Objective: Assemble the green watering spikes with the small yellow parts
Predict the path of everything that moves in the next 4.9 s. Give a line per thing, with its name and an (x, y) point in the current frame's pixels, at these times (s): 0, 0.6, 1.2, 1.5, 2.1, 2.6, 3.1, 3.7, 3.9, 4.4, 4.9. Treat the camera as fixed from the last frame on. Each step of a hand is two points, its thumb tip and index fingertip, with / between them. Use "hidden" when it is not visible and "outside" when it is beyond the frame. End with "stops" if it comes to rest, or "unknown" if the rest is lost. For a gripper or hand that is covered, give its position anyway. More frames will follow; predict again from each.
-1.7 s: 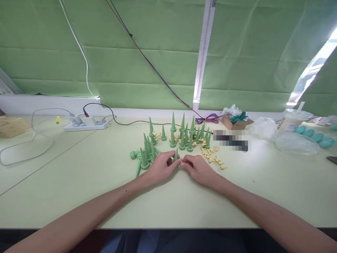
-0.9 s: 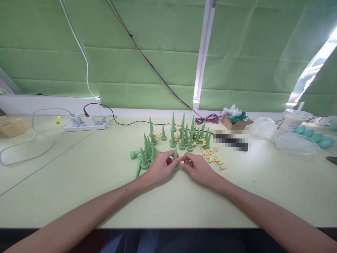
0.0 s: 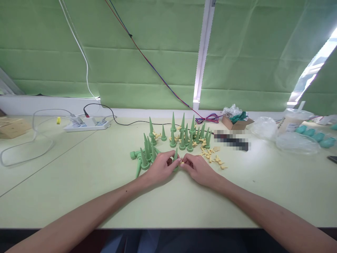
green watering spike: (176, 157) (175, 162) (177, 158) (177, 158) (177, 158) (176, 157) (176, 157) (176, 157) (176, 157) (178, 158) (183, 162)
left hand: (180, 159)/(172, 165) (178, 154)/(178, 164) (177, 155)/(181, 163) (177, 155)/(181, 163) (178, 155)/(180, 162) (180, 158)/(180, 162) (180, 157)/(181, 162) (180, 158)/(180, 163) (180, 159)/(178, 165) (181, 159)/(177, 168) (179, 157)/(183, 163)
right hand: (182, 164)/(185, 169) (181, 165)/(192, 172) (179, 167)/(192, 176) (179, 167)/(192, 176) (178, 166)/(188, 179) (178, 166)/(185, 180) (178, 168)/(189, 178) (179, 168)/(186, 172) (180, 169)/(186, 173) (178, 168)/(186, 173) (179, 163)/(189, 169)

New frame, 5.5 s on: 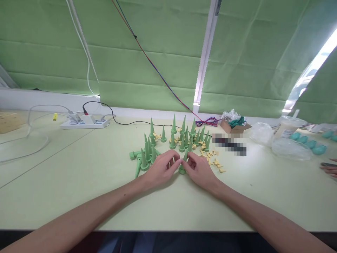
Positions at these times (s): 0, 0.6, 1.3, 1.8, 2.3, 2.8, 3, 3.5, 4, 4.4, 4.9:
green watering spike: (184, 162) (182, 157) (162, 138) stops
green watering spike: (158, 153) (158, 153) (158, 153) (158, 153) (158, 153) (160, 154) (162, 153) (180, 155) (184, 153) (181, 157) (181, 158)
left hand: (181, 160)/(179, 164) (183, 180)/(173, 184) (183, 181)/(173, 183) (182, 181)/(173, 183) (182, 181)/(173, 184) (182, 183)/(174, 187) (182, 184)/(173, 187) (186, 178)/(175, 181) (180, 157)/(175, 168) (181, 157)/(177, 160) (180, 160)/(176, 162)
right hand: (182, 161)/(190, 167) (182, 158)/(185, 163) (161, 134)/(162, 137) (162, 135)/(161, 138) (161, 135)/(161, 132) (161, 156)/(166, 158) (165, 156)/(173, 160) (184, 159)/(184, 164) (185, 157)/(184, 160) (181, 163)/(179, 165) (200, 147)/(199, 150)

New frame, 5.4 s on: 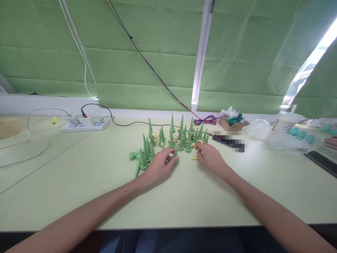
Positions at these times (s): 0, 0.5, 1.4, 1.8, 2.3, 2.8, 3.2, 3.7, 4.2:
small yellow valve: hidden hidden (191, 157) (184, 161) (181, 160) (180, 157) stops
left hand: (177, 157)/(178, 155) (177, 157)/(177, 154) (177, 156)/(175, 157) (178, 156)/(175, 156) (175, 152)/(171, 156) (178, 155)/(177, 163) (179, 157)/(177, 166) (179, 158)/(177, 167) (177, 156)/(176, 162)
right hand: (201, 152)/(196, 152) (199, 158)/(194, 157) (195, 158)/(191, 159) (187, 162)/(184, 166) (185, 161)/(180, 160) (183, 161)/(178, 156) (182, 162)/(178, 156) (181, 162)/(178, 157) (183, 158)/(183, 150)

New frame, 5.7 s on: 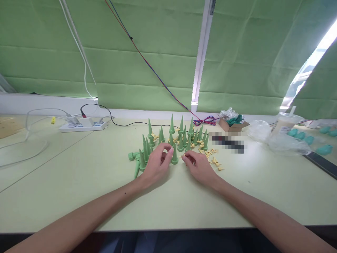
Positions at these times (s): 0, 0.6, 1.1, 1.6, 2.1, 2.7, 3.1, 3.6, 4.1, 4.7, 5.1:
left hand: (173, 150)/(172, 152) (176, 157)/(176, 152) (176, 157)/(175, 159) (176, 157)/(172, 162) (175, 156)/(172, 160) (177, 156)/(173, 161) (177, 157)/(173, 161) (178, 157)/(174, 161) stops

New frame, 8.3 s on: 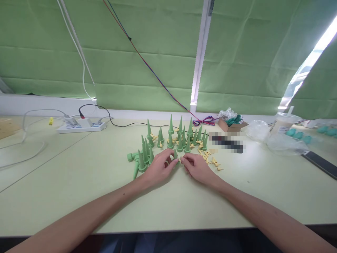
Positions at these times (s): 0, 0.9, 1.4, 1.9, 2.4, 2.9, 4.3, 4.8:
green watering spike: (176, 156) (175, 156) (175, 156) (175, 156) (176, 157) (176, 159) (179, 162) (179, 162)

